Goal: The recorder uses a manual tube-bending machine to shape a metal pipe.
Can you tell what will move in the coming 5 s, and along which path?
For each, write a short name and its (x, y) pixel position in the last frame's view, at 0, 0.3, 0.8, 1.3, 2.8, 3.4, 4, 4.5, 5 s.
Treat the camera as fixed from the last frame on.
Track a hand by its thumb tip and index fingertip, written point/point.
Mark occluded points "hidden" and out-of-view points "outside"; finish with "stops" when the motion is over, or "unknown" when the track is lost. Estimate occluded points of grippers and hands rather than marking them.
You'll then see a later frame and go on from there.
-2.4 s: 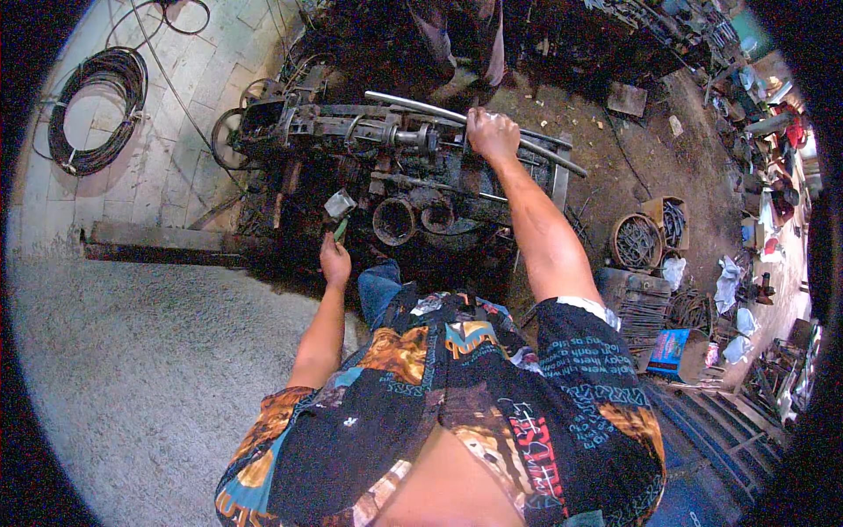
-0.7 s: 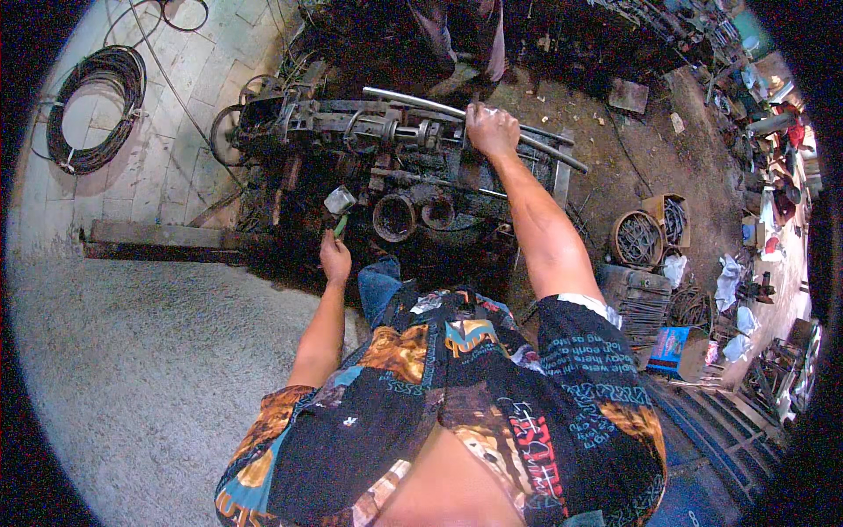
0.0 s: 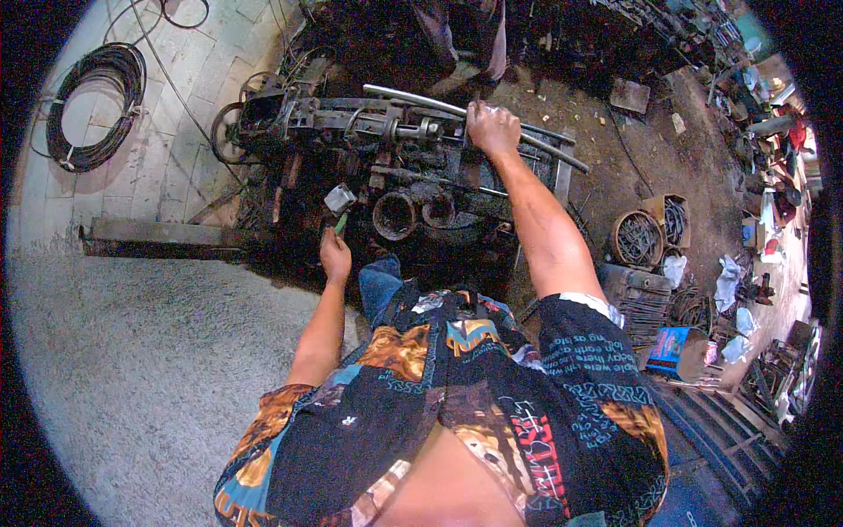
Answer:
left hand: (337, 238)/(332, 229) (338, 239)/(331, 228) (338, 239)/(331, 229) (339, 238)/(331, 228) (344, 240)/(333, 230) (344, 238)/(334, 227) (344, 235)/(335, 227) (361, 234)/(341, 231) (369, 249)/(334, 241)

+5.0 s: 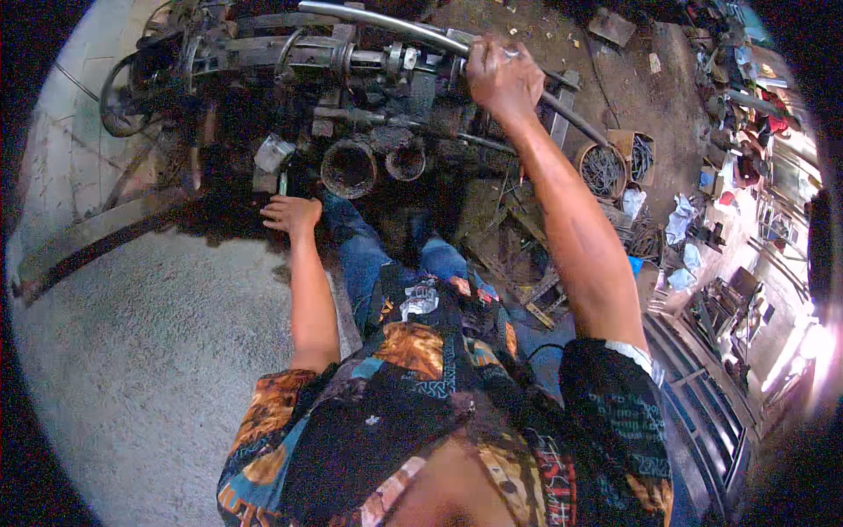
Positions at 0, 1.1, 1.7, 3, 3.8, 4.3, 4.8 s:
thin metal rod: hidden hidden (519, 150) (366, 171) (221, 98) (229, 108) (221, 66)
large spoked pulley wheel: (129, 95) (129, 95) (129, 95) (129, 95) (142, 77) stops
left hand: (312, 201)/(270, 199) (335, 205)/(325, 202) (298, 287)/(292, 284) (156, 146)/(154, 143) (134, 62)/(134, 64) stops
right hand: (471, 43)/(484, 44) (492, 57)/(511, 33) (491, 178)/(507, 170) (365, 192)/(377, 190) (206, 82)/(212, 79) (218, 77)/(218, 79) (209, 66)/(220, 59)

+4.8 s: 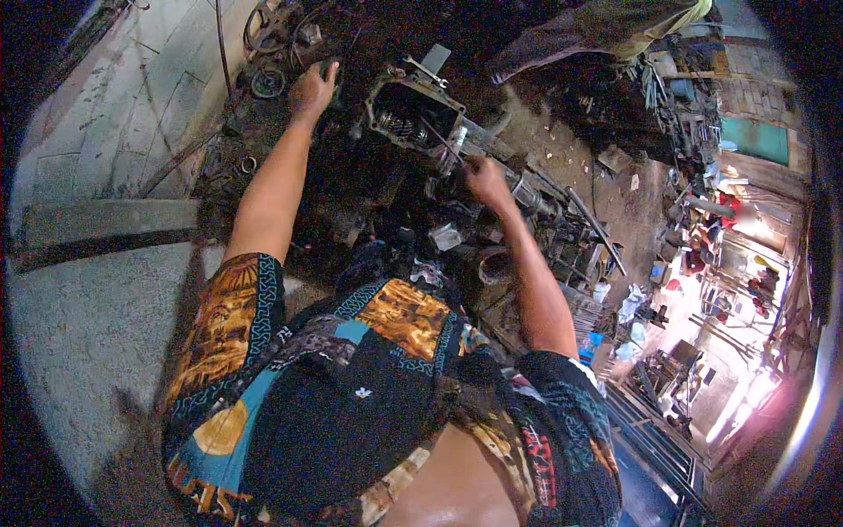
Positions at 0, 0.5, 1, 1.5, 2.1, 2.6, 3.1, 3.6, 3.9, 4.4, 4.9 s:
thin metal rod: (472, 170) (507, 151) (513, 148) (513, 148) (511, 147) (512, 149) (513, 150) (512, 145) (510, 140) (511, 145) (513, 153)
left hand: (335, 65)/(318, 67) (335, 64)/(316, 62) (334, 68)/(318, 67) (310, 104)/(294, 99) (325, 74)/(306, 67) (334, 63)/(318, 63) (328, 71)/(311, 69) (338, 63)/(319, 64) (338, 56)/(321, 59) (328, 73)/(312, 70) (325, 72)/(308, 70)
right hand: (464, 164)/(464, 159) (479, 143)/(480, 140) (479, 142)/(482, 136) (476, 145)/(480, 138) (477, 140)/(479, 133) (474, 145)/(478, 137) (475, 146)/(477, 136) (474, 139)/(476, 133) (471, 136)/(472, 127) (470, 140)/(474, 133) (466, 146)/(470, 140)

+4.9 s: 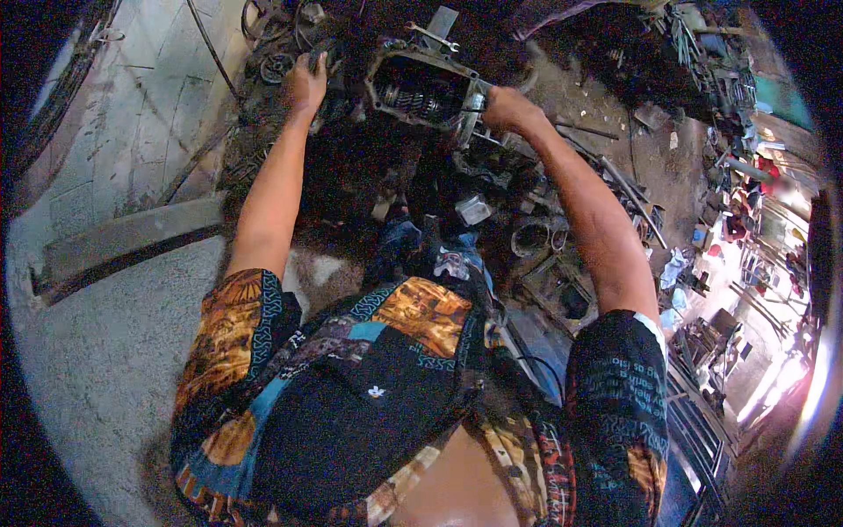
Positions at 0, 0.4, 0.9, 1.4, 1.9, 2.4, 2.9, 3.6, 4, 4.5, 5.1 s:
long shiny metal pipe: (636, 200) (636, 200) (636, 200) (636, 200) (636, 200) (636, 200) (636, 200) (636, 200) (636, 200) (617, 177) (618, 179)
green-handled lever: hidden hidden hidden hidden hidden hidden hidden hidden hidden (396, 200) (380, 198)
thin metal rod: (537, 119) (534, 115) (521, 122) (514, 159) (533, 206) (542, 247) (563, 189) (590, 203) hidden hidden hidden
left hand: (324, 53)/(307, 54) (329, 44)/(312, 46) (329, 39)/(313, 39) (316, 41)/(300, 34) (293, 73)/(267, 60) (334, 205)/(311, 198) (376, 216)/(357, 206) (379, 225)/(369, 227) (376, 210)/(403, 199) (366, 219)/(386, 200) (351, 207)/(362, 194)
right hand: (486, 113)/(490, 106) (481, 110)/(488, 102) (481, 118)/(489, 108) (485, 143)/(490, 138) (535, 237)/(533, 234) (531, 270)/(532, 266) (543, 203)/(547, 201) (546, 197)/(552, 192) (586, 115)/(602, 104) (584, 117)/(602, 106) (572, 109)/(591, 101)

